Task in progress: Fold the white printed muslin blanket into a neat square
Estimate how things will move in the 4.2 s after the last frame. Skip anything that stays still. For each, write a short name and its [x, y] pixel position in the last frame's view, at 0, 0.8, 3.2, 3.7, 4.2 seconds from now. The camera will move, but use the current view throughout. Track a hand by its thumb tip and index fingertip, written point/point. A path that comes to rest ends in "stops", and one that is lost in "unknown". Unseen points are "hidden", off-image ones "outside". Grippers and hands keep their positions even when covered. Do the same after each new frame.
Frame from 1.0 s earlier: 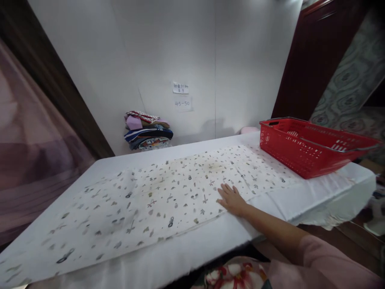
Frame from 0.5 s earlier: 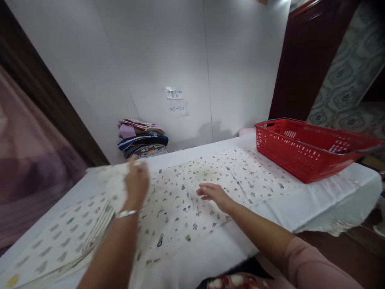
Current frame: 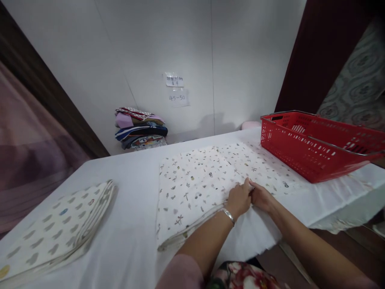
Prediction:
white printed muslin blanket: [208, 178] [225, 173] [236, 177] [222, 206] [202, 124]
left hand: [250, 196]/[248, 177] [212, 207]/[216, 195] [189, 214]/[188, 204] [103, 211]/[105, 195] [81, 69]/[105, 91]
right hand: [247, 180]/[240, 187] [271, 147]/[271, 146] [304, 179]/[306, 179] unknown

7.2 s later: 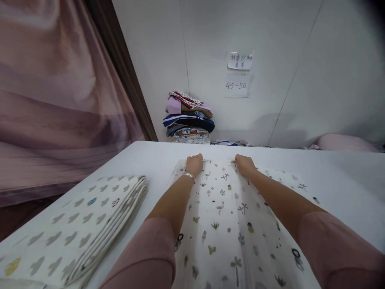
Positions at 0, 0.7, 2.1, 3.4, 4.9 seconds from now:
white printed muslin blanket: [232, 221] [234, 223] [236, 222] [234, 225] [233, 229]
left hand: [199, 162]/[201, 161] [184, 166]/[182, 161] [183, 166]/[188, 160] [182, 163]/[175, 157] unknown
right hand: [239, 162]/[236, 163] [264, 169]/[263, 168] [276, 169]/[273, 167] [284, 169]/[284, 168] [266, 182]/[264, 172]

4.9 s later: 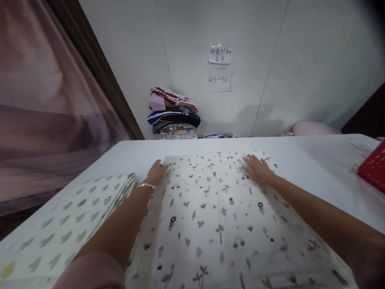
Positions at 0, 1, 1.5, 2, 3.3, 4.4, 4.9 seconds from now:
white printed muslin blanket: [220, 210] [220, 208] [226, 211] [227, 219] [238, 248] hidden [281, 220]
right hand: [244, 167]/[243, 159] [294, 254]/[287, 229] [339, 263]/[330, 234] unknown

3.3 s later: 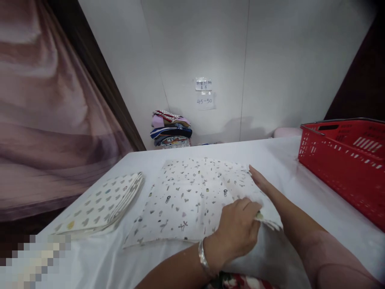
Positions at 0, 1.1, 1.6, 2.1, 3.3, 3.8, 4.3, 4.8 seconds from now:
white printed muslin blanket: [202, 197] [209, 113] [223, 179] [197, 79] [206, 188] stops

